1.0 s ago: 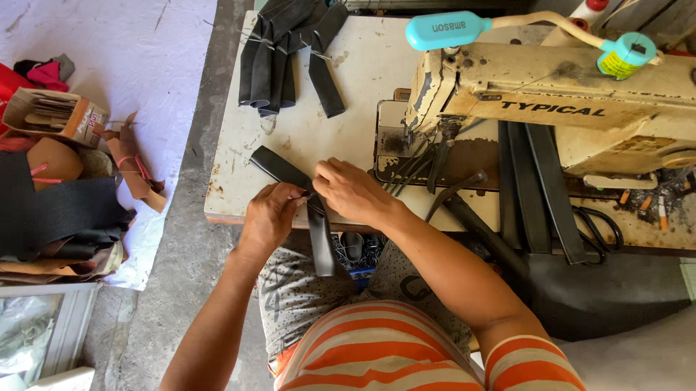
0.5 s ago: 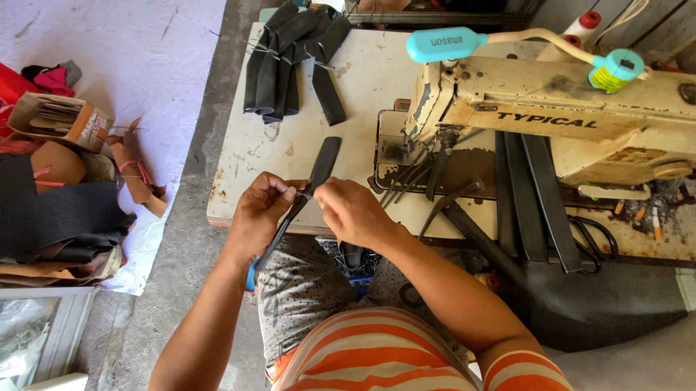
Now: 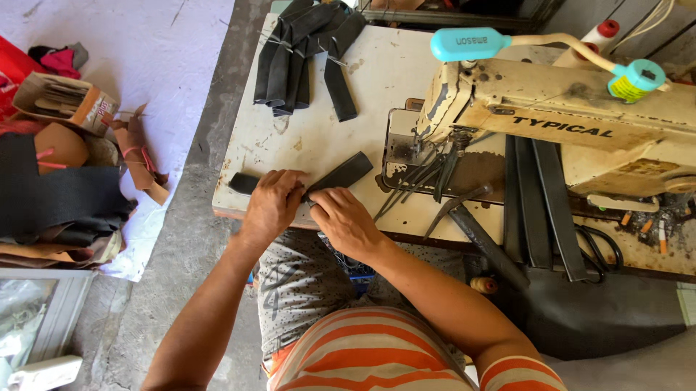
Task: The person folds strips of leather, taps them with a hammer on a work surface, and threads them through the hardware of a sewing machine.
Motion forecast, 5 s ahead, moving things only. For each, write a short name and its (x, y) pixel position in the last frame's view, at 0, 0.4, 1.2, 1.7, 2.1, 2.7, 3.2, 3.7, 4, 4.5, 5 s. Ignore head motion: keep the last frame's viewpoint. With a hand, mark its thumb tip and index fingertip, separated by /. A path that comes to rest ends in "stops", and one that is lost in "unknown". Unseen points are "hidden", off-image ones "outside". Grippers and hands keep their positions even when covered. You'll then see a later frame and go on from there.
left hand: (302, 188)/(301, 187) (302, 197)/(302, 193) (301, 202)/(304, 206) (298, 205)/(301, 204) (295, 203)/(297, 203) (295, 203)/(296, 204) (294, 195)/(296, 199) (298, 197)/(301, 203) (298, 198)/(300, 204) (289, 215)/(283, 184) (277, 195)/(281, 171)
right hand: (314, 214)/(317, 213) (305, 220)/(312, 219) (313, 214)/(310, 214) (308, 197)/(310, 194) (307, 201)/(305, 198) (304, 204)/(310, 209) (314, 202)/(311, 204) (309, 204)/(305, 203) (316, 203)/(314, 206) (323, 208)/(316, 175) (327, 172)/(318, 175)

